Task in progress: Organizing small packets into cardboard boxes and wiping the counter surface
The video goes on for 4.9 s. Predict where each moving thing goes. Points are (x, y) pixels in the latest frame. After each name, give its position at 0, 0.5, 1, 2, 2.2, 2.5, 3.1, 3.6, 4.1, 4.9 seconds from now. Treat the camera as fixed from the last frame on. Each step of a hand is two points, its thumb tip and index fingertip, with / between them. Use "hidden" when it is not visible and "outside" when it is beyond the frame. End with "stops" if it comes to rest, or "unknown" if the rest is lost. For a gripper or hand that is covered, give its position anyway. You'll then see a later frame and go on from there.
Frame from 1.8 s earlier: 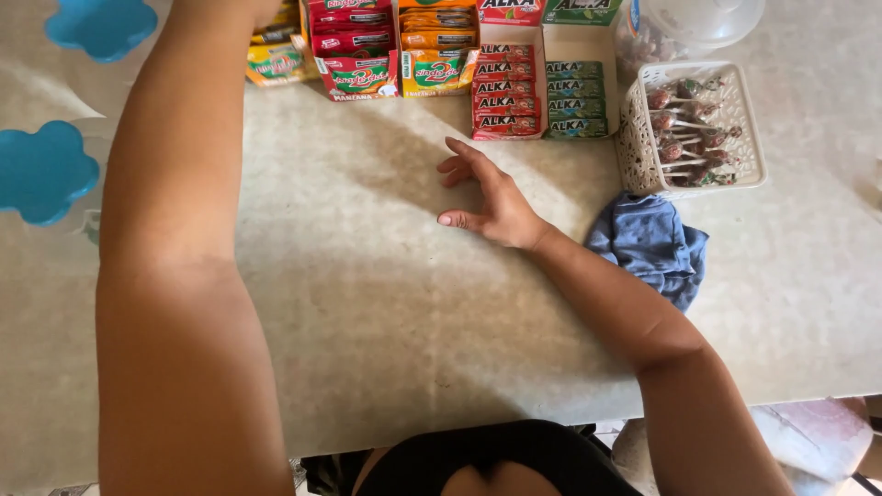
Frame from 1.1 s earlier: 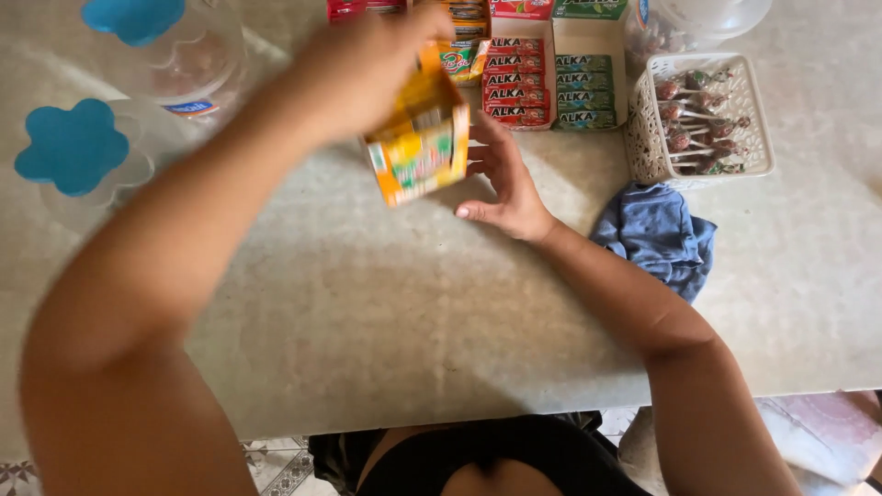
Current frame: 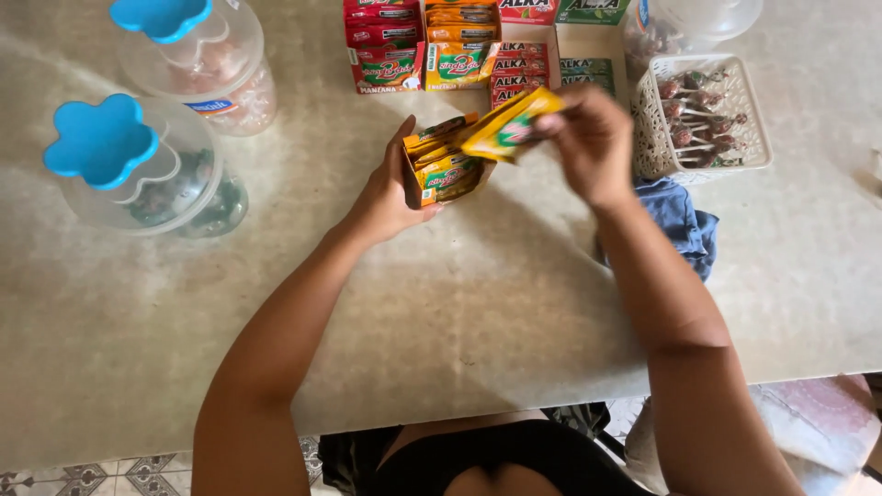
yellow drink powder packet: hidden hidden hidden (449, 164) (470, 132) (534, 155) (523, 161) stops
yellow drink powder packet: (504, 130) (530, 162) (521, 127) stops
yellow drink powder packet: (514, 125) (540, 158) (584, 132) (581, 159) (581, 159) (581, 159) (581, 159) hidden hidden hidden
yellow drink powder packet: hidden hidden hidden hidden hidden hidden (439, 162) (553, 141) (578, 165) (581, 167)
right hand: (535, 121)/(544, 108) (542, 141)/(541, 125) (597, 113)/(590, 109) (449, 163)/(463, 155) (507, 127)/(505, 120) (535, 144)/(538, 120) (448, 171)/(456, 148) (574, 133)/(578, 121) (580, 138)/(587, 120) (543, 95)/(559, 76)

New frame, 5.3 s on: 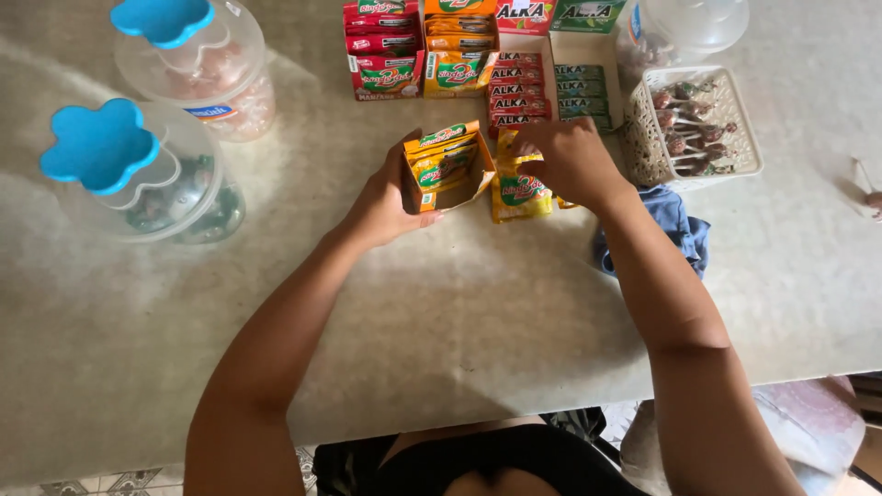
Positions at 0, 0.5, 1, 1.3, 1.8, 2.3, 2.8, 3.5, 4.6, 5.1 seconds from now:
orange cardboard display box: (448, 168) (425, 177) (448, 168) (449, 168) (427, 175) (445, 170) (448, 169) (448, 169) (443, 160) (438, 150)
blue cloth: (670, 230) (670, 230) (670, 230) (670, 230) (670, 230) (670, 230) (670, 230) (670, 230) (724, 269) (534, 129)
yellow drink powder packet: hidden hidden hidden hidden hidden (529, 131) (532, 226) stops
yellow drink powder packet: hidden hidden hidden hidden hidden hidden (522, 152) (576, 157) (615, 235) (615, 235)
yellow drink powder packet: hidden hidden (596, 160) (585, 182) (589, 188) stops
left hand: (444, 220)/(416, 129) (440, 221)/(417, 131) (440, 220)/(416, 132) (444, 221)/(416, 133) (442, 221)/(416, 130) (441, 221)/(416, 132) (442, 220)/(418, 130) (442, 218)/(420, 133) (440, 204)/(413, 141) (475, 195)/(420, 145)
right hand: (520, 165)/(516, 145) (434, 154)/(442, 152) (600, 137)/(587, 130) (562, 146)/(561, 129) (437, 173)/(445, 147) (556, 136)/(546, 122) (493, 156)/(503, 130) (611, 141)/(588, 129) (721, 267)/(709, 226) (491, 162)/(479, 153)

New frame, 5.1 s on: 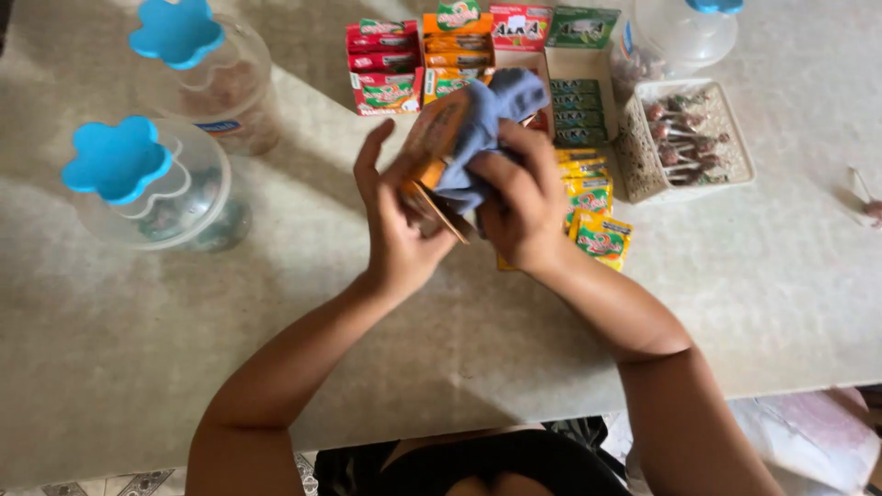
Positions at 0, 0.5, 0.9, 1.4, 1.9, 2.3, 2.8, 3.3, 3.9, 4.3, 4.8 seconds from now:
orange cardboard display box: (434, 158) (482, 181) (492, 200) (392, 142) (398, 145) stops
blue cloth: (485, 131) (511, 260) (519, 271) (649, 301) (738, 271) (696, 236) (757, 184) (529, 139) (540, 171) hidden (511, 253)
yellow drink powder packet: (529, 233) (529, 233) (529, 233) (529, 233) (529, 233) (529, 233) (535, 250) (486, 232) (499, 242) (497, 182) (508, 193)
left hand: (472, 203)/(417, 155) (443, 219)/(488, 201) (427, 222)/(476, 199) (381, 188)/(363, 137) (379, 174)/(330, 114) (514, 260)/(490, 223) (525, 243)/(512, 224) (456, 158)/(509, 137) (525, 243)/(489, 156) (464, 182)/(483, 164) (457, 217)/(466, 114)
right hand: (486, 171)/(473, 161) (476, 238)/(465, 204) (545, 289)/(501, 262) (697, 322)/(639, 294) (759, 281)/(764, 242) (695, 266)/(693, 231) (743, 199)/(729, 181) (487, 196)/(485, 154) (518, 253)/(496, 179) (597, 151)/(586, 124) (488, 289)/(485, 257)

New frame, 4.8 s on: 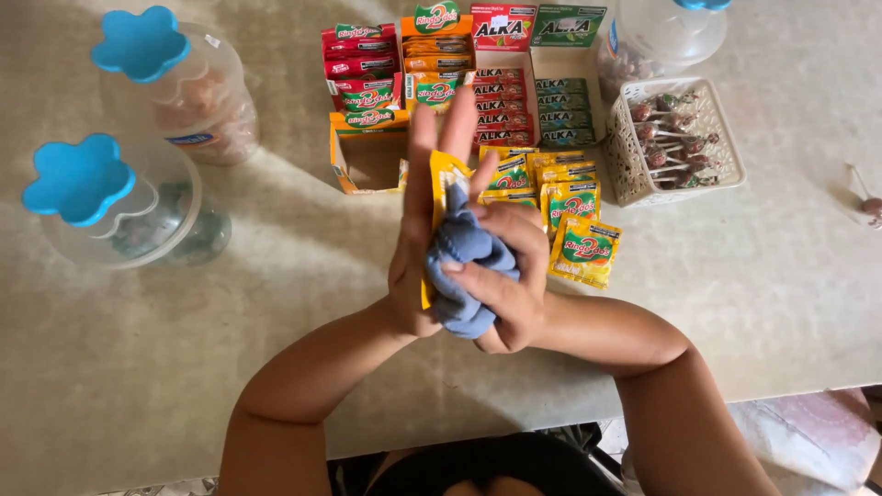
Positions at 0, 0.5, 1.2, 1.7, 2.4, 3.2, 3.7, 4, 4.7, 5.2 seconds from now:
blue cloth: (466, 265) (411, 187) (606, 217) (687, 143) (521, 171) (554, 206) (497, 200) (479, 308) (657, 174) (652, 180)
yellow drink powder packet: (444, 207) (507, 261) (364, 223) (346, 212) stops
yellow drink powder packet: (503, 194) (503, 194) (503, 194) (514, 218) (535, 120) (508, 190) (523, 263) (450, 228) (346, 250) (346, 250)
left hand: (417, 225)/(431, 114) (523, 339)/(484, 226) (396, 238)/(352, 175) (509, 219)/(474, 184) (473, 151)/(504, 112) (454, 144)/(481, 154) (526, 293)/(516, 164) (477, 219)/(457, 161) (456, 220)/(441, 186) (476, 182)/(471, 178)
right hand: (458, 296)/(453, 263) (469, 243)/(452, 208) (624, 230)/(599, 206) (692, 163)/(658, 149) (494, 204)/(492, 166) (577, 178)/(550, 122) (494, 210)/(474, 172) (446, 253)/(427, 245) (670, 205)/(637, 147) (664, 217)/(629, 162)

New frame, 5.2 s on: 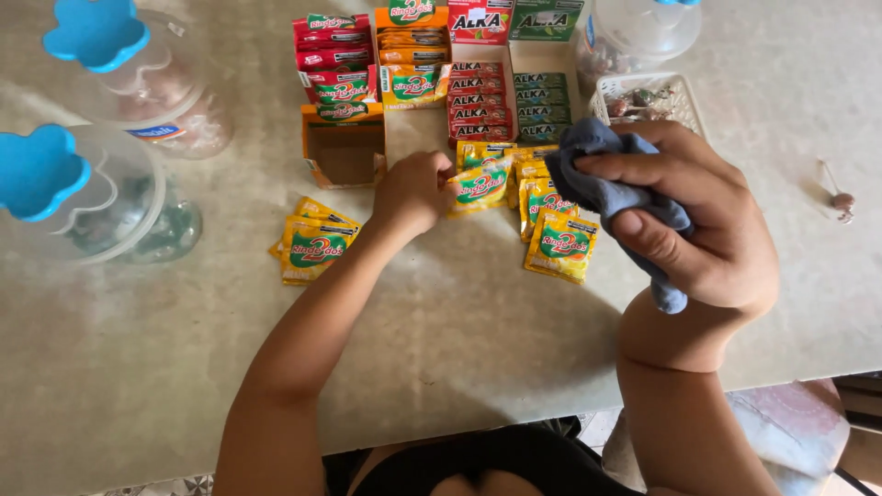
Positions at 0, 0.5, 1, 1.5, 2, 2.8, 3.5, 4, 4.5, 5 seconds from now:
blue cloth: (615, 186) (450, 195) (516, 148) (482, 240) (487, 225) (688, 170) (731, 152) (480, 208) (562, 189) (578, 178)
yellow drink powder packet: (478, 186) (452, 146) (452, 222) hidden hidden (336, 255) (374, 246) stops
yellow drink powder packet: (482, 153) (482, 153) (482, 153) (482, 153) (482, 153) (482, 153) (482, 168) (499, 144) (525, 235) (505, 195)
left hand: (453, 183)/(448, 179) (411, 197)/(423, 121) (472, 222)/(482, 175) (423, 195)/(419, 145) (474, 345)/(471, 227) (331, 221)/(305, 217) (474, 186)/(457, 143) (441, 186)/(475, 184) (549, 280)/(515, 166) (457, 207)/(435, 141)
right hand: (627, 224)/(593, 168) (430, 234)/(417, 189) (518, 168)/(508, 102) (477, 282)/(461, 214) (503, 288)/(475, 224) (754, 203)/(753, 133) (783, 199)/(788, 113) (469, 264)/(458, 210) (546, 261)/(532, 174) (628, 165)/(585, 129)

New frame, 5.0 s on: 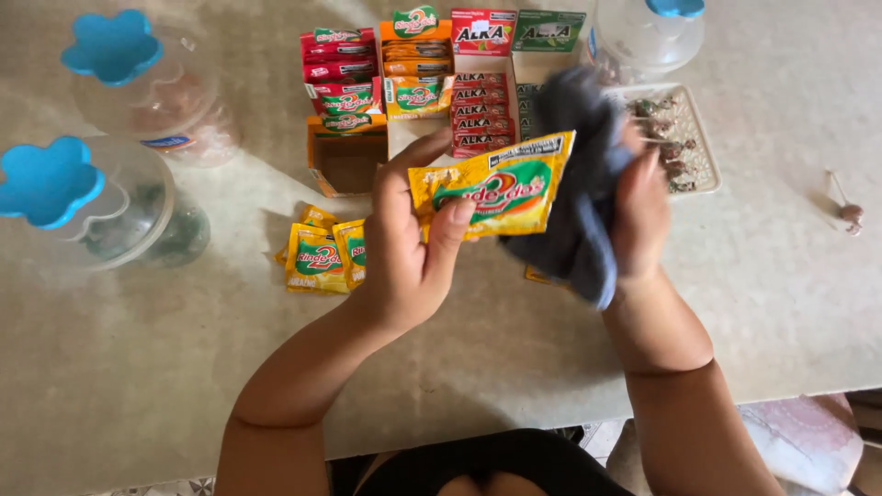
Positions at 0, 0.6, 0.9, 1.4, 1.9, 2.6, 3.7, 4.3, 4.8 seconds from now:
blue cloth: (579, 179) (473, 294) (505, 214) (498, 254) (662, 186) (617, 179) (578, 182) (536, 262) (556, 304)
yellow drink powder packet: (493, 189) (427, 240) (513, 321) (372, 234) (362, 235) stops
left hand: (459, 206)/(438, 142) (384, 315)/(346, 134) (500, 346)/(455, 201) (378, 184)/(349, 158) (544, 257)/(519, 222) (568, 258)/(520, 232) (541, 297)/(536, 185) (482, 215)/(493, 199) (518, 280)/(576, 199)
right hand: (628, 166)/(586, 131) (480, 350)/(450, 292) (530, 274)/(487, 201) (498, 301)/(458, 263) (684, 207)/(641, 141) (623, 204)/(591, 141) (569, 251)/(561, 166) (570, 305)/(532, 232) (529, 416)/(570, 351)

